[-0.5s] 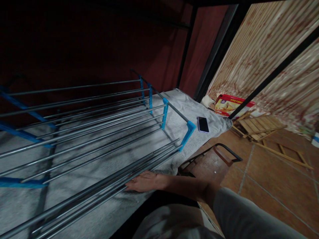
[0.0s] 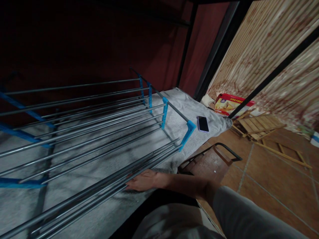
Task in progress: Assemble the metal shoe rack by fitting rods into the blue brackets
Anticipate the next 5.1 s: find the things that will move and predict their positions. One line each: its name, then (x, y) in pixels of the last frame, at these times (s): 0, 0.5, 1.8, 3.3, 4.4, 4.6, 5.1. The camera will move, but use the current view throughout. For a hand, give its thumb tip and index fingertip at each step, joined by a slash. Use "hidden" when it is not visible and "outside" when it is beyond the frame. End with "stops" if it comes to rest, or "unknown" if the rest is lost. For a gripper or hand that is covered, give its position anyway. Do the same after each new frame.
metal shoe rack with blue brackets: hidden (117, 135) (107, 135) (108, 127) (108, 130) stops
silver metal rod: (122, 188) (135, 182) (131, 182) (126, 182) stops
right hand: (129, 187)/(127, 183) (133, 188)/(131, 186) (141, 181)/(137, 179) (181, 153)/(179, 147) (180, 152)/(179, 149) stops

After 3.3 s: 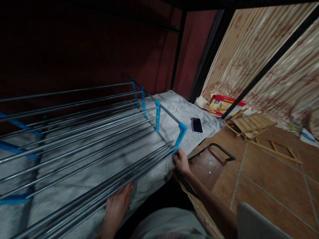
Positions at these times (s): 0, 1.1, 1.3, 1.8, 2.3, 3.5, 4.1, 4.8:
metal shoe rack with blue brackets: (100, 133) (99, 136) (99, 136) (99, 137) (98, 137) (100, 147) (103, 144) (101, 146)
silver metal rod: (120, 190) (119, 193) (119, 193) (120, 192) (120, 191) (130, 191) (131, 189) (132, 189)
left hand: (130, 188)/(133, 181) (129, 188)/(133, 181) (128, 188)/(132, 181) (128, 188)/(133, 180) (130, 188)/(134, 181) (123, 200)/(124, 197) stops
right hand: (176, 157)/(173, 150) (174, 155)/(174, 152) (174, 156)/(174, 152) (174, 156)/(174, 153) (174, 156)/(173, 152) (172, 159)/(174, 158) (173, 159)/(175, 159) (173, 160)/(177, 161)

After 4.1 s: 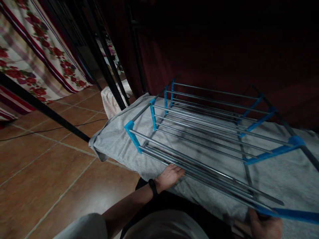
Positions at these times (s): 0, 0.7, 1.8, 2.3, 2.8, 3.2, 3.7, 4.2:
metal shoe rack with blue brackets: (202, 131) (202, 132) (203, 128) (210, 122) (218, 123) (217, 122) (217, 120) (230, 123)
silver metal rod: (194, 178) (195, 179) (188, 174) (196, 172) stops
silver metal rod: hidden hidden (193, 163) (193, 163) (195, 156) (196, 152) (207, 140) (234, 146)
left hand: (184, 177)/(183, 176) (184, 178)/(184, 174) (182, 176)/(189, 171) (204, 144)/(204, 145) unknown
right hand: (250, 209)/(251, 211) (249, 210)/(254, 219) (251, 210)/(255, 214) (254, 208)/(256, 205) (255, 210)/(257, 202) (255, 210)/(258, 201) (257, 210)/(260, 200) (305, 229)/outside

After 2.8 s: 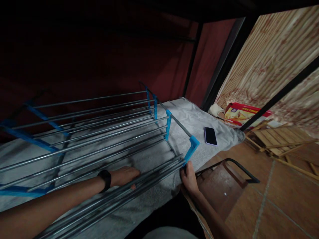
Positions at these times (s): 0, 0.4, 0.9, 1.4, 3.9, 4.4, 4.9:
metal shoe rack with blue brackets: (115, 136) (114, 136) (110, 136) (105, 141) hidden (93, 157) (102, 149)
silver metal rod: (119, 184) (122, 174) (112, 163) (118, 163) (123, 185) (119, 180) (108, 171)
right hand: (183, 170)/(182, 164) (183, 170)/(181, 164) (184, 170)/(181, 162) (197, 161)/(197, 150) unknown

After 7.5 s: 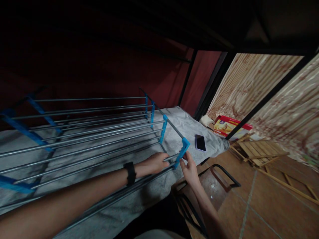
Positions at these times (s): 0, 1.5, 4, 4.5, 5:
metal shoe rack with blue brackets: (107, 138) (107, 138) hidden hidden (114, 145)
silver metal rod: (115, 185) (113, 188) (109, 198) (108, 201) (108, 195)
left hand: (169, 165)/(169, 166) (171, 164)/(173, 163) (129, 189)/(133, 184) (133, 188)/(133, 185) (132, 188)/(134, 185)

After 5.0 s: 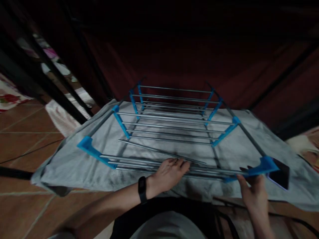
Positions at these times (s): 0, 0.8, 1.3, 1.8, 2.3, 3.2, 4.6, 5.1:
left hand: (184, 171)/(186, 169) (180, 169)/(185, 169) (182, 171)/(184, 169) (180, 170)/(187, 166) (177, 166)/(187, 164) (180, 166)/(188, 164) (175, 170)/(182, 164) (173, 172)/(180, 164)

